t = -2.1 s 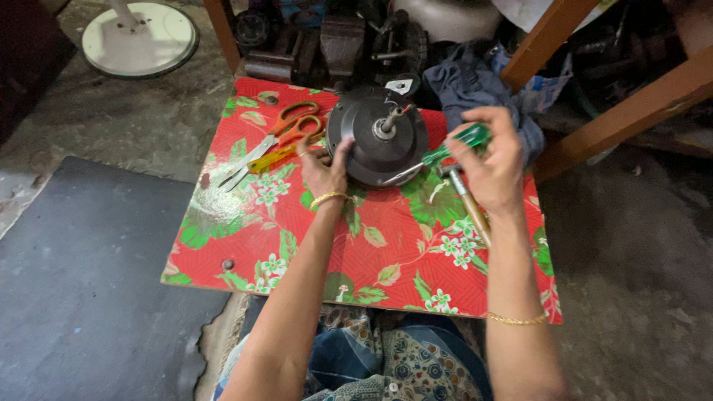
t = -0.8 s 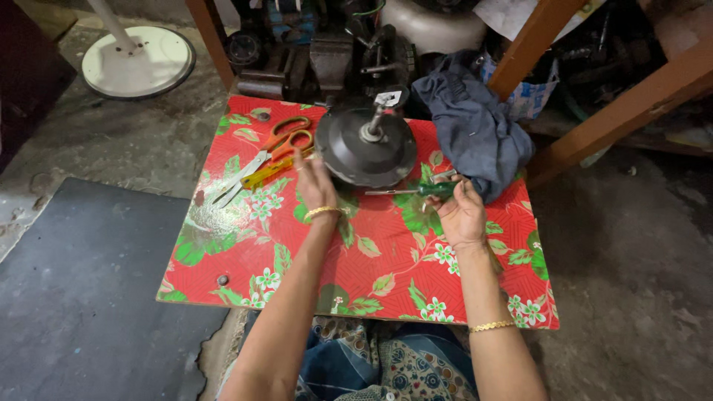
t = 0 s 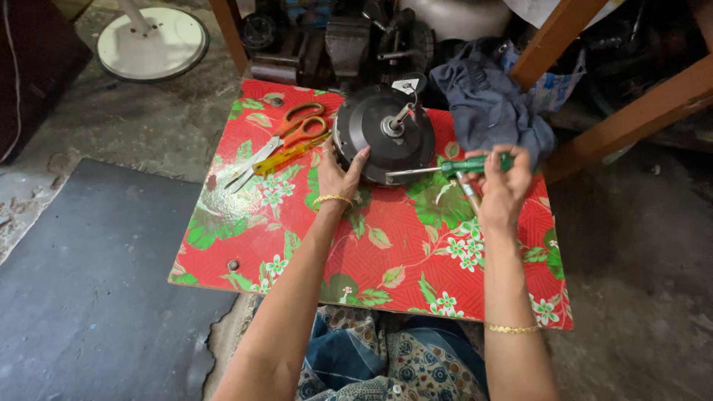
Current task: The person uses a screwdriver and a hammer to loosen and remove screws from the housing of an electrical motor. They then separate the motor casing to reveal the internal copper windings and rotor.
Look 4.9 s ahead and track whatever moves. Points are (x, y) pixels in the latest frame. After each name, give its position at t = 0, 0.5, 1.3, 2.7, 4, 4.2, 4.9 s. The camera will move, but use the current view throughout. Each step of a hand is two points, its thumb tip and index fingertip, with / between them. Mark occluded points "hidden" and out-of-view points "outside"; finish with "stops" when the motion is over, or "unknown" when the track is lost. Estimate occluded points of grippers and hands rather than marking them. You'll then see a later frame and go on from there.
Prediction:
green-handled screwdriver: (448, 168) (438, 156) (428, 151) (421, 156) (444, 170) (445, 185) (400, 206)
left hand: (366, 151)/(340, 133) (367, 150)/(336, 132) (367, 150)/(338, 133) (368, 150)/(340, 136) (368, 149)/(337, 132) (368, 149)/(337, 132) (393, 179)/(374, 148)
right hand: (494, 153)/(497, 149) (453, 129)/(474, 129) (436, 123)/(462, 128) (425, 152)/(431, 132) (460, 172)/(464, 159) (467, 188)/(470, 178) (414, 141)/(428, 131)

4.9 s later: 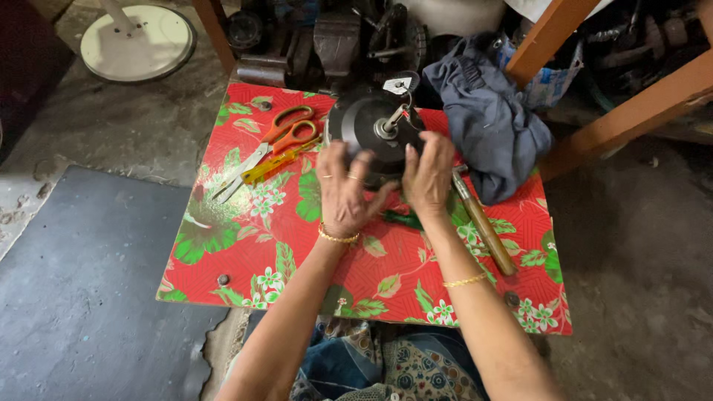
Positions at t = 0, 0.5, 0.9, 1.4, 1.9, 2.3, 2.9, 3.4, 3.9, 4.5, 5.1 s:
left hand: (388, 186)/(367, 156) (391, 194)/(382, 175) (386, 194)/(387, 180) (388, 191)/(387, 183) (385, 195)/(390, 185) (394, 199)/(380, 176) (390, 195)/(389, 181) (394, 198)/(382, 175) (388, 194)/(386, 184) (390, 196)/(388, 182) (385, 181)/(377, 179)
right hand: (409, 146)/(423, 134) (434, 159)/(440, 147) (426, 154)/(436, 136) (421, 153)/(430, 142) (420, 153)/(430, 145) stops

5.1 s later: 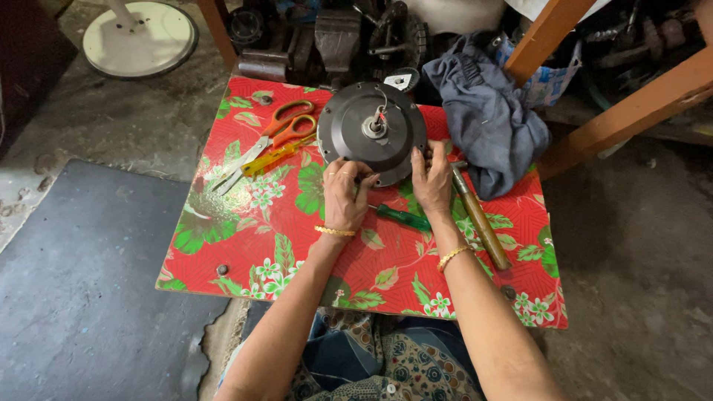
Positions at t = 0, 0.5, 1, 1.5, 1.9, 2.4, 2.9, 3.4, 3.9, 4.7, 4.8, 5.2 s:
small dark screw: (359, 182) (289, 183) (278, 191) (268, 201) stops
left hand: (376, 175)/(369, 173) (299, 176)/(292, 162) (259, 180)/(253, 154) (374, 176)/(337, 146) (390, 163)/(344, 130) (322, 129)/(346, 110) (380, 151)/(355, 104) (377, 186)/(351, 153) (365, 196)/(366, 176) (367, 198)/(362, 178) (365, 200)/(367, 172) (364, 191)/(365, 177)
right hand: (415, 148)/(422, 145) (415, 148)/(423, 146) (414, 148)/(423, 146) (427, 145)/(430, 155) (446, 142)/(446, 143) (438, 144)/(441, 132) (430, 142)/(433, 128) (421, 145)/(428, 135) (421, 148)/(430, 146) stops

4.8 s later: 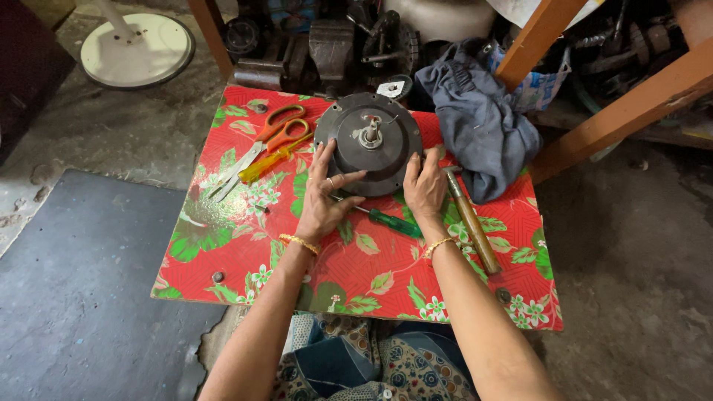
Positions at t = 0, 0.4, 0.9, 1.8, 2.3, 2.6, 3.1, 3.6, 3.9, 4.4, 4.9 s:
small dark screw: (336, 197) (335, 195) (335, 196) (336, 193) (335, 195) (336, 194) (336, 194) (323, 186) (292, 186) (246, 187) (252, 178)
left hand: (360, 205)/(362, 176) (359, 195)/(360, 182) (357, 200)/(361, 182) (362, 198)/(349, 188) (359, 197)/(359, 181) (365, 204)/(347, 181) (361, 199)/(349, 187) (335, 178)/(328, 171) (272, 207)/(268, 196) (253, 185)/(245, 178) (361, 183)/(334, 156)
right hand: (414, 154)/(423, 154) (414, 153)/(422, 153) (414, 152)/(422, 154) (414, 152)/(422, 156) (413, 152)/(422, 154) (414, 152)/(422, 155) (414, 152)/(422, 155) (414, 152)/(422, 155) (414, 153)/(423, 156) (415, 152)/(425, 153) (431, 148)/(426, 159)

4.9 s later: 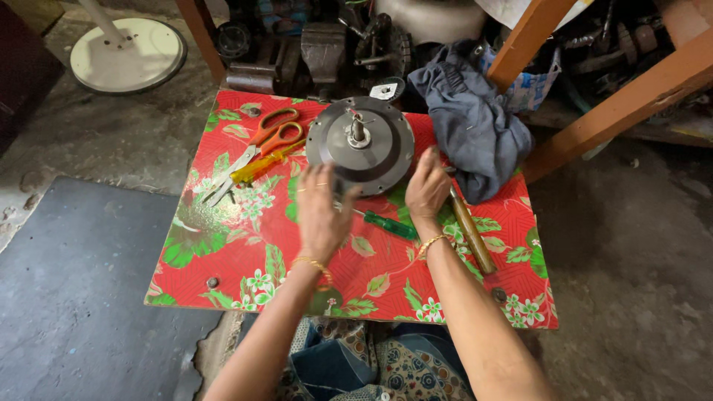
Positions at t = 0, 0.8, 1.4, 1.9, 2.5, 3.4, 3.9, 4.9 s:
left hand: (355, 188)/(328, 161) (310, 153)/(338, 128) (361, 204)/(362, 190) (365, 203)/(361, 195) (371, 201)/(355, 199) (370, 208)/(363, 190) stops
right hand: (425, 151)/(421, 162) (416, 150)/(428, 138) (408, 152)/(415, 152) stops

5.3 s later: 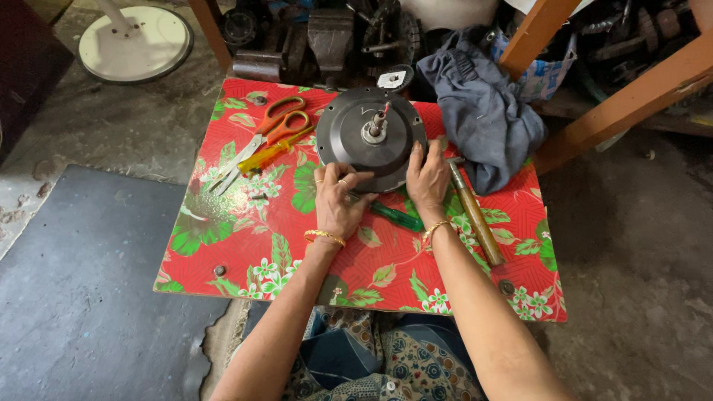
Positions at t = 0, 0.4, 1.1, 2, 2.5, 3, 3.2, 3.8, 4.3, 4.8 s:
small dark screw: (353, 196) (344, 183) hidden hidden hidden hidden hidden hidden hidden hidden
left hand: (376, 199)/(368, 174) (361, 180)/(351, 176) (261, 200)/(261, 195) (290, 169)/(279, 157) (335, 138)/(312, 114) (328, 137)/(320, 114) (323, 137)/(319, 114) (328, 138)/(314, 115) stops
right hand: (416, 144)/(424, 145) (415, 144)/(424, 145) (415, 142)/(424, 145) (414, 140)/(426, 138) (416, 140)/(430, 123) (415, 149)/(428, 132) (415, 153)/(430, 135) (405, 145)/(426, 127) (403, 124)/(413, 115) (352, 204)/(377, 191)

